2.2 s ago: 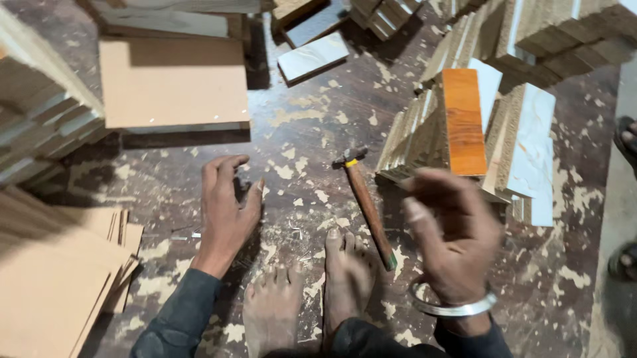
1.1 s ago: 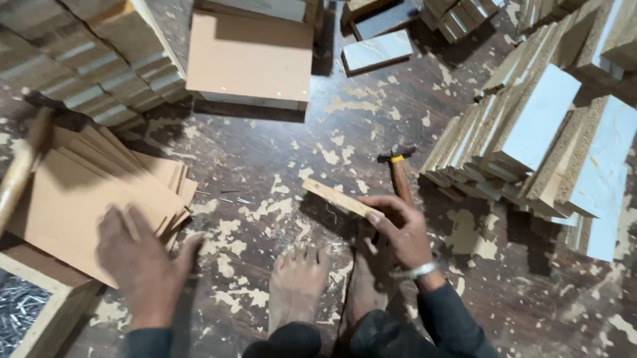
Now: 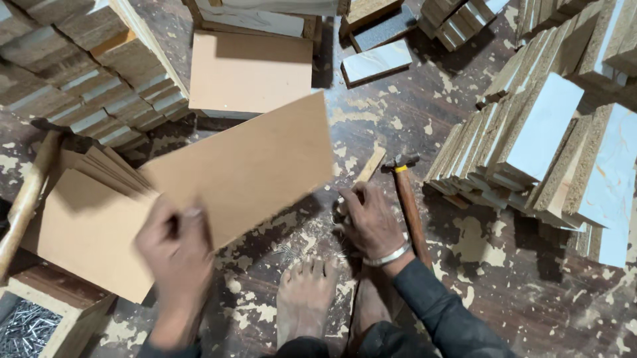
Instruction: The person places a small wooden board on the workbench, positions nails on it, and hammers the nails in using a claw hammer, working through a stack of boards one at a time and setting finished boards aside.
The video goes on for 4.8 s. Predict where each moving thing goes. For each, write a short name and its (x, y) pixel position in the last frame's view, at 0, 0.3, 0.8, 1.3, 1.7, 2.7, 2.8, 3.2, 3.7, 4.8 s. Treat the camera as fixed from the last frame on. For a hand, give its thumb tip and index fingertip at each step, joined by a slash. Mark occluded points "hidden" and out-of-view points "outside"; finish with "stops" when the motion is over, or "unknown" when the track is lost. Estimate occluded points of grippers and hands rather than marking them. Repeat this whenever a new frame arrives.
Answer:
orange-faced particleboard strip: (365, 174) (351, 174) (346, 168) (333, 170) (297, 192) hidden hidden hidden hidden hidden
thin tan rectangular board: (244, 169) (280, 132) (275, 121) (274, 115) (277, 131) (286, 162) (286, 164) (284, 151) (282, 146) (284, 145)
left hand: (191, 204)/(197, 210) (236, 143)/(240, 141) (248, 162)/(260, 155) (247, 166)/(257, 162) (254, 173)/(266, 178) (266, 221)/(261, 204) (264, 223)/(259, 212) (262, 210)/(256, 204) (238, 212)/(243, 204) (243, 216)/(248, 208)
right hand: (338, 226)/(340, 188) (370, 194)/(364, 153) (338, 191)/(357, 127) (343, 178)/(356, 164) (325, 192)/(333, 175) (329, 205)/(334, 193) (328, 209)/(332, 196) (323, 200)/(330, 187) (323, 196)/(330, 189) (326, 197)/(335, 196)

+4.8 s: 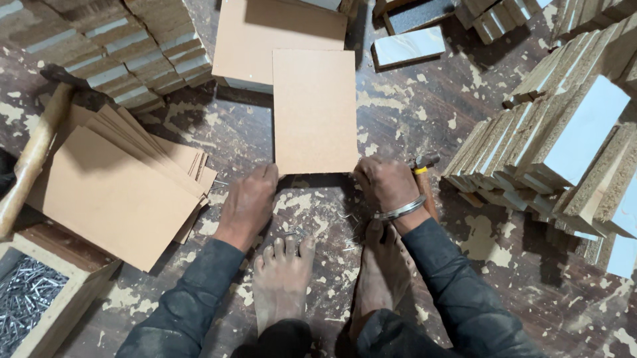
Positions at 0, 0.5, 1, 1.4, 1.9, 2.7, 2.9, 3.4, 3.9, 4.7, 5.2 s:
small hammer with yellow-banded wooden handle: (426, 191) (426, 191) (426, 191) (427, 203) (425, 206) (420, 220) (425, 217) (398, 209) (397, 206) (420, 167) (420, 167)
left hand: (264, 183)/(270, 174) (283, 176)/(273, 168) (293, 229)/(306, 220) (289, 219)/(297, 217) (306, 221)/(318, 208) (355, 169)/(358, 161) (355, 162)/(358, 157) (359, 161)/(355, 158) (353, 159)/(353, 156) (294, 172)/(295, 150) (273, 170)/(288, 150)
right hand: (353, 172)/(363, 173) (355, 173)/(368, 168) (408, 217)/(414, 212) (426, 232)/(435, 227) (421, 233)/(436, 221) (419, 262)/(411, 258) (421, 253)/(407, 247) (403, 246)/(402, 231) (404, 242)/(404, 233) (369, 172)/(382, 152) (362, 166)/(364, 161)

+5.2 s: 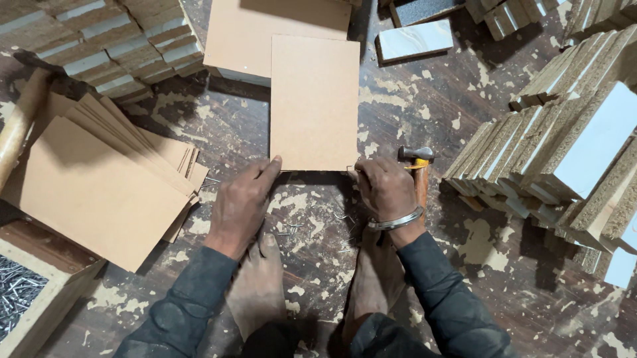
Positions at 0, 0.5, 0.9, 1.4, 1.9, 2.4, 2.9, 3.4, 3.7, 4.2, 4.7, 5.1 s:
small hammer with yellow-banded wooden handle: (421, 184) (421, 184) (421, 184) (421, 184) (422, 211) (408, 226) (417, 230) (410, 235) (417, 232) (418, 223) (420, 211) (430, 183)
thin tan rectangular board: (315, 103) (315, 105) (316, 107) (316, 105) (317, 106) (319, 108) (319, 109) (324, 111) stops
left hand: (263, 175)/(280, 154) (269, 172)/(276, 159) (270, 173)/(276, 163) (265, 176)/(276, 162) (262, 181)/(276, 165) (262, 182)/(280, 169) (263, 183)/(277, 174) (263, 177)/(275, 172) (266, 180)/(278, 173) (278, 177)/(278, 174) (305, 177)/(285, 178) (303, 173)/(291, 172)
right hand: (360, 172)/(362, 167) (352, 174)/(362, 171) (354, 176)/(364, 172) (356, 173)/(362, 170) (411, 244)/(433, 229) (407, 269)/(401, 256) (410, 272)/(419, 258) (409, 274)/(415, 261) (407, 271)/(415, 258) (409, 264)/(418, 251) (412, 241)/(419, 240) (363, 177)/(373, 163)

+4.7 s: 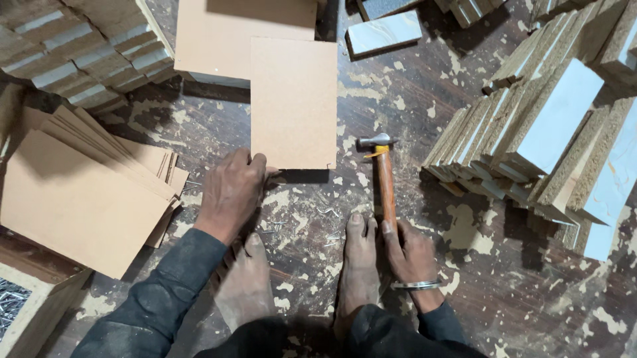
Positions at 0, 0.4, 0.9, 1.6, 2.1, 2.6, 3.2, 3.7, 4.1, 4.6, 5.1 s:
small hammer with yellow-banded wooden handle: (386, 194) (384, 164) (384, 164) (384, 164) (390, 189) (382, 205) (382, 213) (378, 204) (369, 213) (403, 216) (388, 227)
left hand: (273, 169)/(254, 171) (270, 165)/(257, 165) (272, 161)/(263, 153) (266, 160)/(279, 142) (271, 167)/(279, 149) (264, 165)/(280, 146) (263, 171)/(279, 149) (264, 169)/(278, 149) (259, 171)/(275, 150) (263, 175)/(274, 154) (260, 217)/(254, 203)
right hand: (386, 226)/(394, 225) (329, 165)/(337, 151) (335, 160)/(334, 156) (333, 160)/(338, 156) (383, 221)/(397, 205) (391, 254)/(393, 249) (391, 252)/(397, 247) (390, 252)/(394, 245) (383, 256)/(387, 245) (402, 254)/(411, 247) (390, 265)/(395, 261)

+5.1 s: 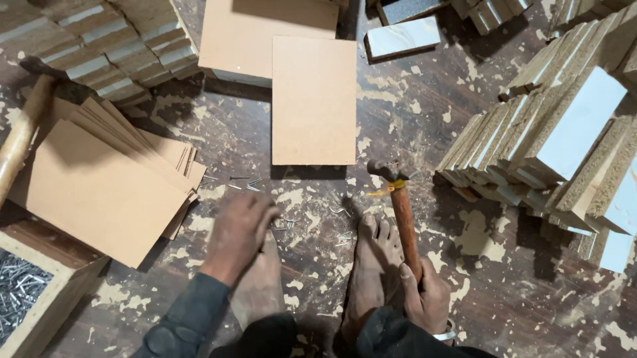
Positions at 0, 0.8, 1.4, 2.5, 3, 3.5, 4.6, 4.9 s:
small hammer with yellow-banded wooden handle: (405, 227) (388, 226) (351, 204) (318, 197) (336, 199) (341, 192) (337, 197) (329, 177)
thin tan rectangular board: (314, 101) (314, 101) (314, 101) (306, 97) (306, 96) (306, 95) (297, 91) (297, 94)
left hand: (278, 212)/(272, 198) (294, 220)/(305, 207) (269, 189)/(276, 169) (270, 160)/(268, 152) (267, 160)/(268, 151) (270, 169)/(262, 140) (253, 162)/(258, 145) (260, 165)/(256, 149)
right hand: (405, 266)/(409, 263) (393, 268)/(399, 259) (367, 251)/(372, 242) (352, 245)/(358, 230) (357, 241)/(363, 231) (361, 240)/(366, 231) (358, 241)/(361, 221) (361, 235)/(367, 227)

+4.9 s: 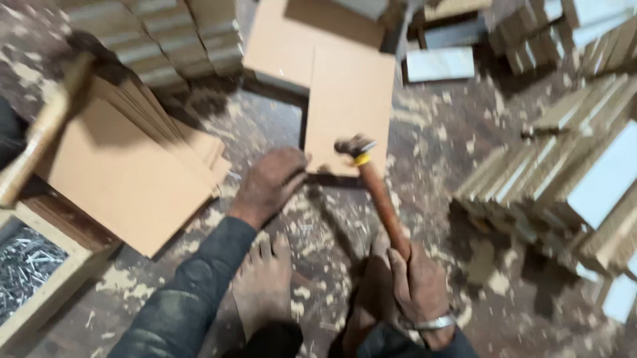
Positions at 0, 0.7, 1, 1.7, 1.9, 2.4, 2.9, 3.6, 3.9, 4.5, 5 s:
small hammer with yellow-banded wooden handle: (381, 201) (369, 212) (442, 238) (499, 226) stops
thin tan rectangular board: (349, 112) (357, 111) (361, 116) (419, 267) (406, 257) (402, 185) (405, 185) (408, 192) (413, 177) (390, 177) (411, 165)
white-faced particleboard strip: (607, 177) (607, 177) (607, 177) (607, 177) (607, 177) (607, 177) (607, 177) (588, 195) (435, 265) (410, 236) (425, 218)
left hand: (304, 176)/(304, 161) (306, 174)/(303, 144) (315, 176)/(312, 142) (379, 237)/(374, 236) (377, 195)/(373, 163) (382, 220)/(374, 202) (382, 219)/(381, 195) (380, 220)/(383, 198) (383, 204)/(389, 186) (360, 196)/(362, 180) (384, 191)/(376, 175)
right hand: (393, 257)/(398, 249) (385, 252)/(392, 240) (431, 275)/(429, 276) (472, 260)/(480, 237) (457, 265)/(446, 249) (413, 231)/(407, 219) (568, 254)/(606, 257) (630, 245)/outside (495, 282)/(504, 268) (418, 243)/(426, 223) (425, 230)/(437, 208)

